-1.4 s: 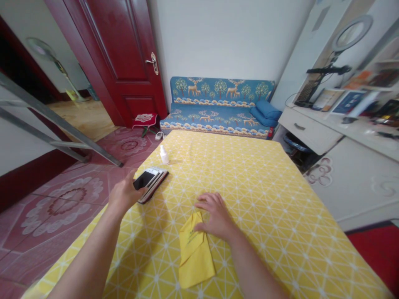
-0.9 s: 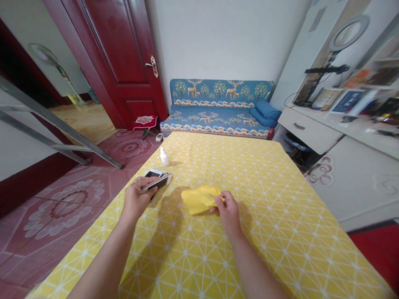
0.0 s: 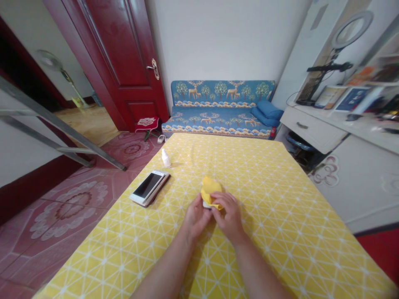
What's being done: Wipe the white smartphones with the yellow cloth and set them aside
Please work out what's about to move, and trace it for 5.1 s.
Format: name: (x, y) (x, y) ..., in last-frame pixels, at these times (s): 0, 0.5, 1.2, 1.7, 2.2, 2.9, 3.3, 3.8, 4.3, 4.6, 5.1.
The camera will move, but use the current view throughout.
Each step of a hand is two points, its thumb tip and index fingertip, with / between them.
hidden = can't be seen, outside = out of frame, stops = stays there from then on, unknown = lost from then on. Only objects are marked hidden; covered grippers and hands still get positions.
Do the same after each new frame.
yellow cloth: (211, 191) (212, 202) (212, 206) (233, 194) (219, 201) (218, 206) (227, 199) (228, 197) (228, 197) (210, 210) (214, 234)
small white smartphone: (208, 203) (219, 196) (222, 193) (227, 210) (211, 194) (217, 194) (220, 217) (223, 217) (221, 210) (203, 196) (203, 194)
left hand: (204, 193)/(210, 189) (210, 198)/(218, 196) (200, 194)/(221, 197) (221, 204)/(229, 200) (208, 198)/(211, 188) (215, 202)/(217, 193) (220, 206)/(228, 221) (218, 205)/(227, 209) (216, 203)/(224, 209) (203, 196)/(213, 195) (201, 195)/(208, 193)
right hand: (215, 207)/(213, 206) (217, 200)/(211, 188) (212, 204)/(207, 203) (236, 190)/(233, 189) (222, 196)/(219, 197) (222, 202)/(219, 201) (228, 198)/(227, 201) (230, 194)/(229, 198) (230, 195)/(229, 199) (213, 207)/(211, 207) (213, 205)/(214, 191)

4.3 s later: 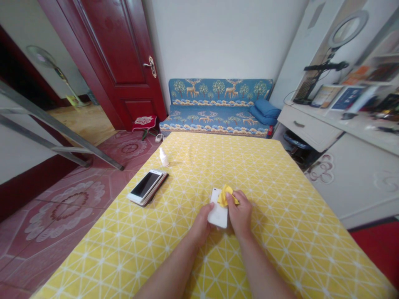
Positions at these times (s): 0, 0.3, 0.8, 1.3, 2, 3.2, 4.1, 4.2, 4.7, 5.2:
yellow cloth: (226, 196) (208, 208) (212, 233) (212, 233) (212, 233) (208, 213) (210, 211) (210, 210) (230, 198) (216, 201)
small white smartphone: (219, 208) (201, 195) (201, 193) (221, 193) (251, 178) (251, 170) stops
medium white smartphone: (145, 185) (145, 185) (145, 185) (145, 185) (145, 185) (145, 185) (150, 178) (159, 178) (206, 191) (215, 194)
left hand: (214, 202)/(222, 207) (201, 195)/(211, 194) (199, 194)/(206, 192) (218, 205)/(220, 193) (219, 206)/(224, 201) (200, 194)/(202, 190) (156, 186)/(141, 169) (170, 183)/(159, 173) (205, 194)/(207, 185) (208, 195)/(214, 187)
right hand: (229, 194)/(227, 197) (212, 206)/(209, 206) (212, 204)/(213, 190) (228, 194)/(231, 184) (245, 183)/(250, 174) (212, 211)/(209, 208) (210, 208)/(211, 208) (210, 208)/(211, 208) (230, 193)/(232, 194) (220, 200)/(219, 200)

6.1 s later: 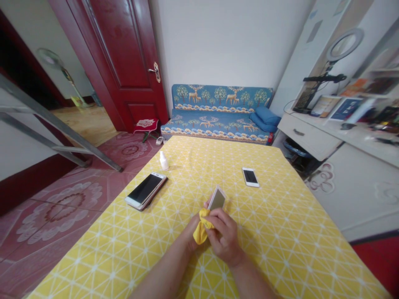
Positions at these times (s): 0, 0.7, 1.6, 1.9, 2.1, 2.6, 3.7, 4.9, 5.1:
yellow cloth: (202, 227) (213, 209) (223, 200) (202, 214) (202, 215) (206, 215) (205, 256) stops
medium white smartphone: (214, 205) (221, 204) (213, 210) (202, 196) (204, 194) (217, 197) (218, 200) (263, 180) (265, 181)
left hand: (212, 203)/(214, 216) (209, 206)/(222, 210) (208, 204)/(211, 203) (202, 201)/(205, 203) (207, 205)/(209, 202) (210, 203)/(220, 209) (212, 205)/(214, 193) (225, 216)/(229, 204) (215, 206)/(219, 197)
right hand: (210, 228)/(202, 218) (218, 214)/(210, 207) (226, 205)/(225, 203) (210, 222)/(206, 217) (209, 224)/(205, 220) (214, 217)/(209, 214) (214, 211)/(215, 206) (269, 181)/(269, 180) (232, 202)/(235, 201)

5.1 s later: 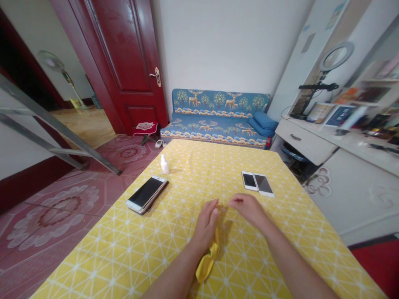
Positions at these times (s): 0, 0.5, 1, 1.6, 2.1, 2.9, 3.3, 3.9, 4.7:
yellow cloth: (208, 261) (208, 224) (214, 217) (213, 217) (213, 217) (204, 226) (229, 205) (201, 228) (201, 221)
large white smartphone: (146, 192) (146, 192) (154, 187) (151, 190) (196, 193) (206, 205) (217, 219) (215, 209) (211, 206)
left hand: (216, 210)/(220, 201) (201, 200)/(205, 196) (161, 194)/(150, 180) (153, 198)/(137, 181) (197, 200)/(193, 192) (200, 202)/(212, 207) (211, 210)/(222, 213) (194, 204)/(211, 222) (199, 205)/(214, 217)
right hand: (233, 205)/(236, 204) (214, 222)/(209, 220) (214, 213)/(212, 214) (214, 214)/(212, 214) (213, 213)/(212, 213) (210, 225)/(204, 222) (231, 207)/(227, 200) (207, 233)/(198, 224) (209, 228)/(198, 215)

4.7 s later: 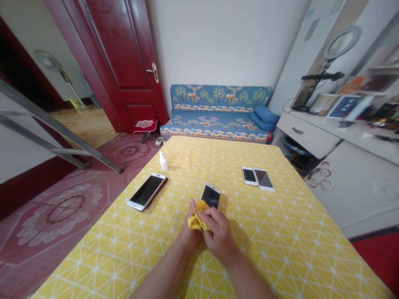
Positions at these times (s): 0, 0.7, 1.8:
yellow cloth: (198, 217) (216, 204) (213, 213)
large white smartphone: (209, 202) (210, 210) hidden
left hand: (198, 201)/(213, 213) (205, 204)/(214, 204) unknown
right hand: (208, 224)/(197, 211) (224, 213)/(214, 199) (219, 221)/(213, 205)

